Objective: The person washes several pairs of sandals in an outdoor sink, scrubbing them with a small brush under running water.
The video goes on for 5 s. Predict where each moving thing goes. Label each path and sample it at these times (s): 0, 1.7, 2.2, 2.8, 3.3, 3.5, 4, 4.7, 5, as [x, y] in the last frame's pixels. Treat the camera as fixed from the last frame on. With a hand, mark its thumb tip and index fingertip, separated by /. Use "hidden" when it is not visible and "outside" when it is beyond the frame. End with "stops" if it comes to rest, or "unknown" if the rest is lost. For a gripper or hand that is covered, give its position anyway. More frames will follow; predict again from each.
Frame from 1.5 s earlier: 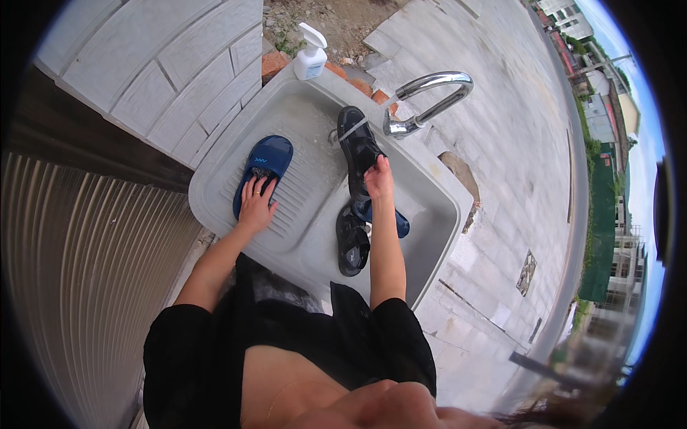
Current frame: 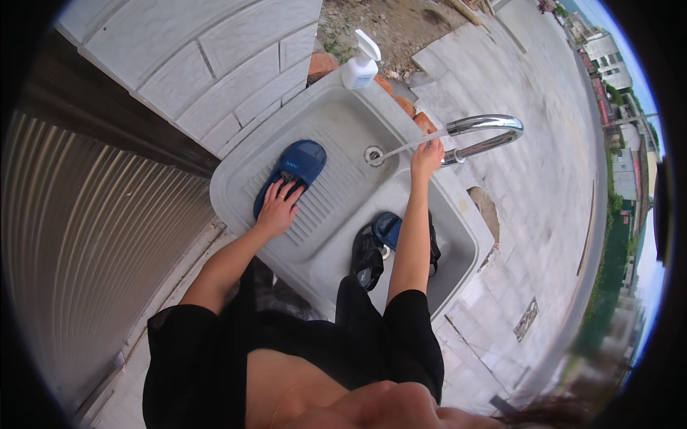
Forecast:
blue slide sandal: [292, 175] [293, 176] [294, 176] [305, 170] stops
curved chrome faucet spout: [496, 123] [493, 117] [503, 150] [523, 152] stops
steel wool scrubber: [287, 180] [288, 178] [289, 178] [298, 168] [305, 169] [317, 174] [344, 186] [341, 178] [337, 190]
left hand: [296, 207]/[302, 188] [296, 206]/[303, 186] [296, 207]/[303, 187] [288, 197]/[305, 184] [290, 184]/[290, 157] [299, 186]/[307, 173] [306, 181]/[318, 172] [305, 178]/[313, 172] [302, 177]/[311, 171]
right hand: [424, 140]/[431, 135] [420, 144]/[428, 133] [480, 143]/[476, 140] [499, 215]/[507, 213] [342, 167]/[345, 166] [339, 178]/[342, 171] [334, 194]/[346, 174] [339, 185]/[341, 170] [339, 201]/[338, 189]

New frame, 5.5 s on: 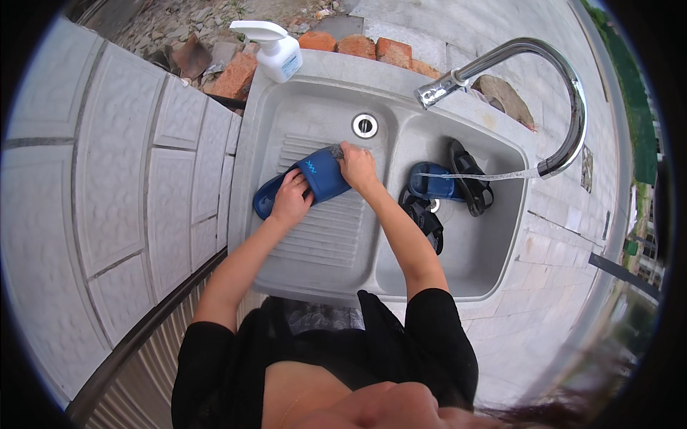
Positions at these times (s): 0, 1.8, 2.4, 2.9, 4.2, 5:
blue slide sandal: [308, 180] [313, 185] [321, 186] [322, 187] [330, 181] [415, 181]
steel wool scrubber: [338, 152] [349, 180] [379, 160] [357, 165] [395, 221] [434, 204]
left hand: [310, 192]/[313, 181] [313, 196]/[315, 185] [318, 195]/[320, 184] [321, 196]/[323, 188] [331, 189]/[330, 169] [409, 158]/[416, 160]
right hand: [340, 159]/[346, 152] [350, 184]/[360, 180] [375, 170]/[383, 166] [360, 166]/[369, 163] [392, 222]/[401, 214] [441, 203]/[440, 192]

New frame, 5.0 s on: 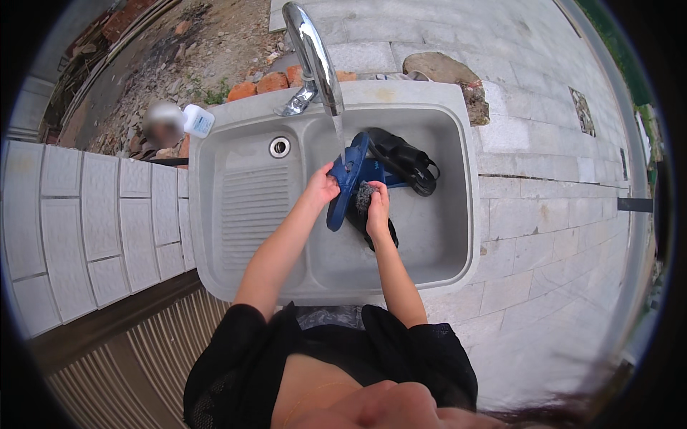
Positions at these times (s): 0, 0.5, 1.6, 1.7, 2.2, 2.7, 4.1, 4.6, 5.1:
blue slide sandal: [347, 180] [352, 176] [349, 179] [341, 175] [341, 170] [342, 164] [339, 148] [337, 167] [352, 173]
steel wool scrubber: [365, 195] [369, 182] [358, 203] [354, 199] [364, 183] [363, 144] [349, 156] [338, 132] [347, 126]
left hand: [332, 161]/[342, 161] [343, 155]/[349, 155] [353, 172]/[350, 166] [347, 172]/[347, 166] [321, 167]/[329, 168] [334, 159]/[335, 159] [358, 167]/[336, 134] [346, 184]/[331, 147] [353, 187]/[340, 147]
right hand: [372, 192]/[368, 183] [372, 181]/[374, 172] [349, 198]/[349, 192] [346, 195]/[349, 191] [359, 177]/[361, 173] [363, 135]/[365, 143] [338, 153]/[346, 146] [331, 127]/[336, 136] [337, 129]/[347, 132]

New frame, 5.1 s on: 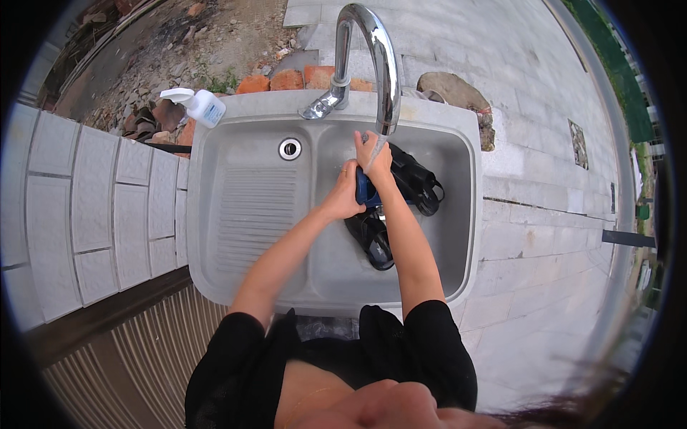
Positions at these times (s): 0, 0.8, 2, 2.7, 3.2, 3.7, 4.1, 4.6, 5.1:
blue slide sandal: [362, 186] [354, 194] [344, 194] [346, 176] [349, 174] [352, 172] [357, 178] [348, 175] [321, 190]
steel wool scrubber: [364, 138] [349, 152] [359, 159] [337, 187] [349, 150] [375, 158] [364, 167] [351, 176] [340, 184]
left hand: [361, 200]/[353, 158] [355, 212]/[362, 170] [337, 209]/[343, 176] [344, 193]/[337, 161] [371, 199]/[367, 162] [367, 191]/[351, 151] [363, 196]/[342, 150] [350, 193]/[334, 152] [315, 201]/[300, 174]
right hand: [354, 140]/[362, 144] [341, 148]/[349, 153] [350, 158]/[355, 168] [327, 182]/[335, 187] [342, 150]/[353, 142] [370, 150]/[377, 156] [378, 199]/[378, 205] [362, 212]/[365, 216] [336, 179]/[345, 178]

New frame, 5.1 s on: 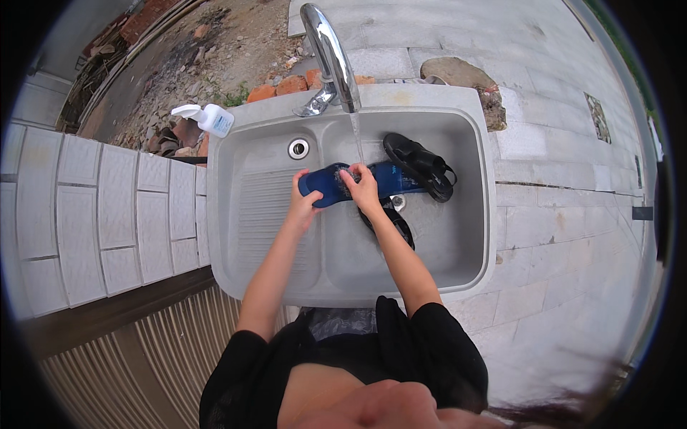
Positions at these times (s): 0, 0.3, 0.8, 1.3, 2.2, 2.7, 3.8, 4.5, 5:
blue slide sandal: [328, 184] [303, 188] [303, 191] [312, 196] [319, 193] [303, 209] [239, 209] [385, 227] [512, 332]
steel wool scrubber: [348, 177] [375, 173] [359, 187] [325, 161] [422, 224] [329, 187] [285, 237] [295, 245] [295, 245]
left hand: [323, 195]/[308, 172] [276, 216]/[267, 189] [288, 194]/[286, 190] [322, 188]/[320, 182] [322, 185]/[318, 178] [310, 204]/[303, 194] [244, 232]/[252, 219] [375, 257]/[368, 223] [494, 331]/[524, 326]
right hand: [343, 172]/[352, 171] [395, 159]/[385, 161] [364, 178]/[364, 180] [330, 163]/[335, 157] [430, 210]/[434, 212] [339, 185]/[346, 172] [290, 235]/[307, 212] [421, 272]/[432, 262] [510, 339]/[520, 338]

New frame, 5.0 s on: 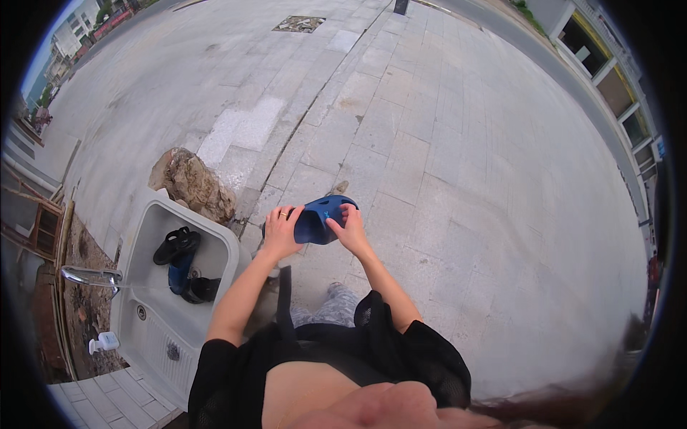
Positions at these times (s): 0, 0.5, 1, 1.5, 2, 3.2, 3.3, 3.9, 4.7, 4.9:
blue slide sandal: [316, 220] [417, 208] [453, 284] [460, 187] [466, 125] [451, 39] [450, 35] [436, 19] [410, 13] [406, 15]
left hand: [301, 242]/[302, 208] [352, 197]/[353, 165] [274, 195]/[265, 189] [352, 109]/[346, 105] [366, 87]/[359, 87] [382, 39]/[377, 42] [376, 24]/[372, 25] [400, 29]/[399, 31] [433, 23]/[434, 24] [438, 19]/[439, 20]
right hand: [328, 223]/[342, 207] [423, 216]/[429, 214] [446, 279]/[447, 283] [463, 185]/[463, 190] [469, 125]/[470, 127] [454, 38]/[454, 39] [452, 34]/[452, 35] [437, 18]/[437, 19] [412, 12]/[412, 12] [407, 14]/[406, 15]

